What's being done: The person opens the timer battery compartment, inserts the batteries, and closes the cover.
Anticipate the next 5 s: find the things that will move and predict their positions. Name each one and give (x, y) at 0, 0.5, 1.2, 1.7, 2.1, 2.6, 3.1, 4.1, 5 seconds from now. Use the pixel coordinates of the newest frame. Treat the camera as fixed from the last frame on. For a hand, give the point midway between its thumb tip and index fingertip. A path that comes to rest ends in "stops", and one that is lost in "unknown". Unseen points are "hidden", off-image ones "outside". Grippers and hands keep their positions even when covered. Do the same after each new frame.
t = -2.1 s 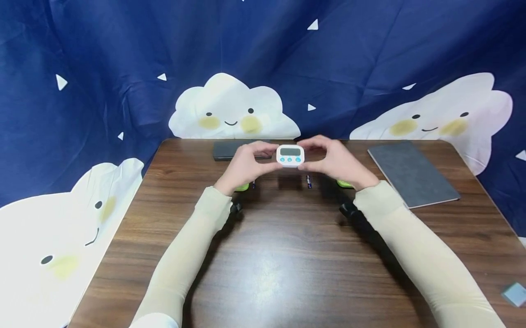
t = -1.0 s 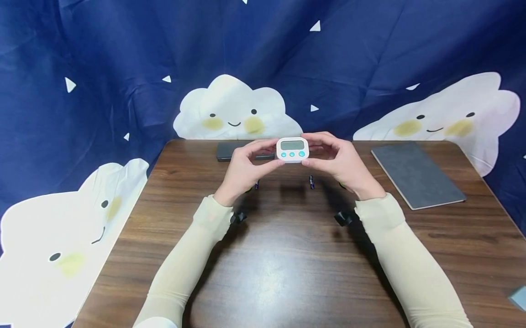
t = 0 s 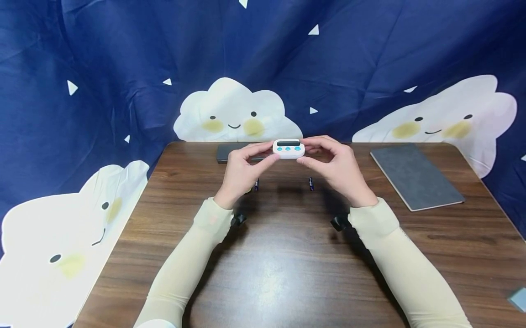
white battery cover: hidden hidden (295, 136) (293, 142) (293, 143) (292, 141) (293, 143) (299, 143) (292, 150)
right hand: (305, 151) (306, 149) (311, 141) (309, 145) (309, 148) (307, 152) (309, 154) (311, 153) (301, 155)

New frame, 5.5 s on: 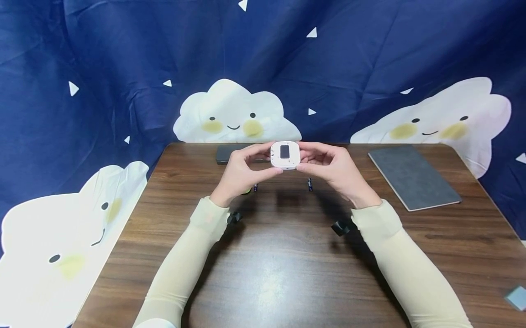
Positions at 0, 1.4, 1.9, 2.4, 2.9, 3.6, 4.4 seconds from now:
white digital timer: (285, 155) (282, 156) (281, 155) (278, 153) (278, 152) (277, 152) (273, 148)
white battery cover: (294, 153) (289, 156) (293, 152) (301, 150) (314, 206) (311, 212) (311, 212)
left hand: (285, 158) (284, 159) (282, 157) (280, 156) (279, 155) (278, 154) (274, 151)
right hand: (303, 156) (296, 151) (297, 148) (307, 148) (319, 201) (319, 207) (315, 183)

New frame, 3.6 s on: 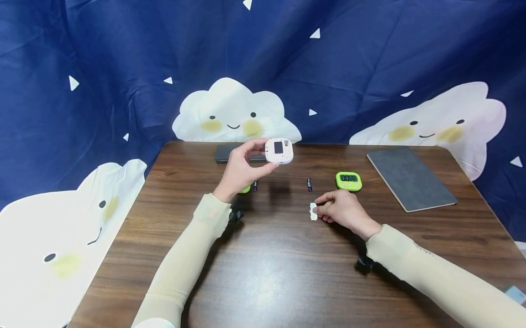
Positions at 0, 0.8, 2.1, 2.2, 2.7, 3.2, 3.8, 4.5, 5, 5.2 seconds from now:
dark blue battery: (310, 185) (310, 185) (289, 150) (289, 151) (289, 153) (290, 153) (291, 153) (290, 153) (292, 155) (292, 157)
right hand: (320, 207) (315, 183) (296, 152) (296, 153) (295, 157) (298, 151) (297, 154) (296, 155) (297, 157) (300, 155)

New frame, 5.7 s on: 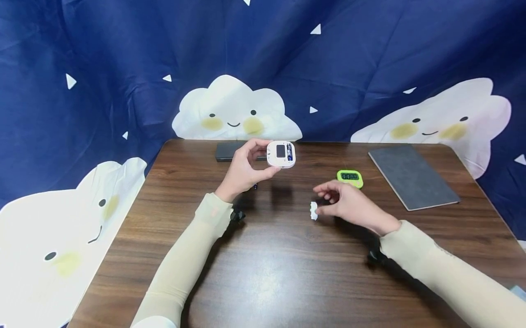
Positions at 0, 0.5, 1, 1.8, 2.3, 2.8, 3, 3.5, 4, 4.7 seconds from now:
white battery cover: (314, 210) (314, 210) (314, 211) (313, 191) (297, 146) (293, 149) (291, 150) stops
right hand: (319, 200) (318, 211) (318, 214) (318, 190) (303, 147) (297, 150) (295, 151) (295, 151) (297, 146) (297, 150)

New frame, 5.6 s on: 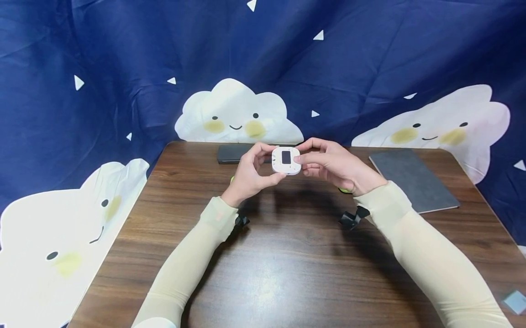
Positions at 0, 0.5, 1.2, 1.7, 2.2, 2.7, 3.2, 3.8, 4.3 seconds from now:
white digital timer: (286, 160) (286, 159) (286, 159) (292, 153) (297, 154) (294, 155) (297, 160) (302, 178) (299, 183)
left hand: (286, 163) (286, 161) (286, 161) (286, 155) (292, 158) (290, 158) (294, 162) (300, 180) (297, 185)
right hand: (302, 156) (303, 153) (299, 166) (307, 158) (315, 151) (310, 155) (311, 162) (314, 181) (311, 187)

